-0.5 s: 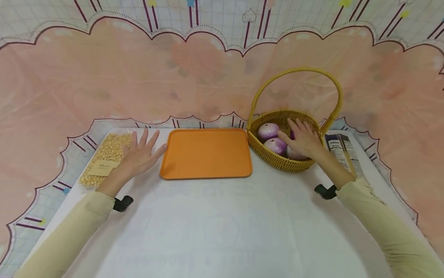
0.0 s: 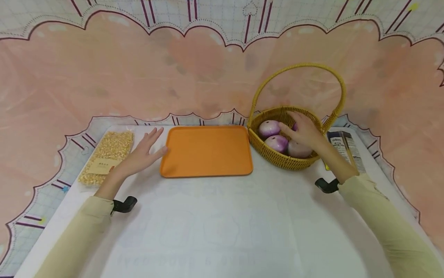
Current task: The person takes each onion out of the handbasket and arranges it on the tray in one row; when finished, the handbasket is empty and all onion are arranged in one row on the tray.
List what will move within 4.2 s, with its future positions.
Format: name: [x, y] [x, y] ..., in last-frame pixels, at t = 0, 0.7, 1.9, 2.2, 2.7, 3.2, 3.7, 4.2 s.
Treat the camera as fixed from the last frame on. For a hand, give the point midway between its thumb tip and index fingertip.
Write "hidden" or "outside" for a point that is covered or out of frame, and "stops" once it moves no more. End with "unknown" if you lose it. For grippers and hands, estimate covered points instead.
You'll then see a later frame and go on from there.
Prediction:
left hand: [162, 140] [165, 143] [168, 150] [169, 154] [169, 158] stops
right hand: [278, 119] [271, 116] [267, 109] [264, 114] [263, 118] [262, 118] [256, 124] [257, 130]

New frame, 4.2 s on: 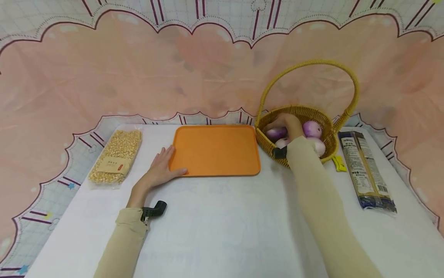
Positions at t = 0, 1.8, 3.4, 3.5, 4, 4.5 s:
purple onion: [276, 131] [288, 121] hidden [290, 119] [287, 126] [276, 129]
right hand: [265, 130] [273, 119] unknown

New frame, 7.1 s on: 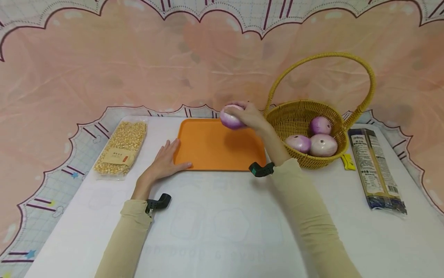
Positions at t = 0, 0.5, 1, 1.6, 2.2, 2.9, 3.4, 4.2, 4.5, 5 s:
purple onion: [233, 117] [224, 120] [202, 118] [192, 118] [190, 119] [190, 122] [199, 123] stops
right hand: [220, 108] [214, 110] [192, 113] [183, 114] [178, 114] [181, 113] [214, 141] [273, 142] [284, 134] [293, 130]

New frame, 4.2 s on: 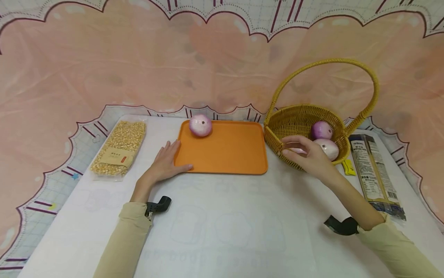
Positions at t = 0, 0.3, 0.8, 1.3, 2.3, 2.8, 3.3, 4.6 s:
right hand: [278, 147] [289, 139] [298, 135] [301, 138] [286, 138] [285, 128] [286, 129] [282, 138]

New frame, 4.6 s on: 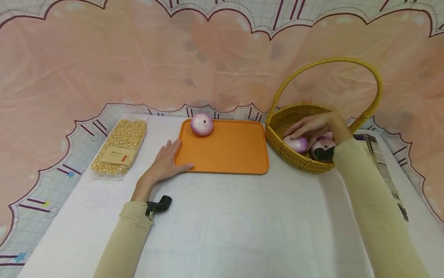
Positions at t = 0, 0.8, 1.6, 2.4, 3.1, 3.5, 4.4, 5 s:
purple onion: [296, 143] [298, 143] [298, 144] [301, 131] [299, 125] [273, 131] [231, 123] [220, 122]
right hand: [283, 137] [284, 141] [283, 140] [289, 125] [287, 120] [262, 128] [222, 116] [212, 117]

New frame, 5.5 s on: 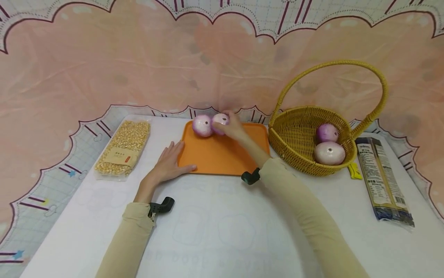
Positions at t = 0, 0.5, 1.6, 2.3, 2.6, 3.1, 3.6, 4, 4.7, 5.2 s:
right hand: [214, 118] [213, 118] [210, 116] [208, 117] [207, 117] [208, 119] [208, 119] [211, 118] [227, 128] [241, 150]

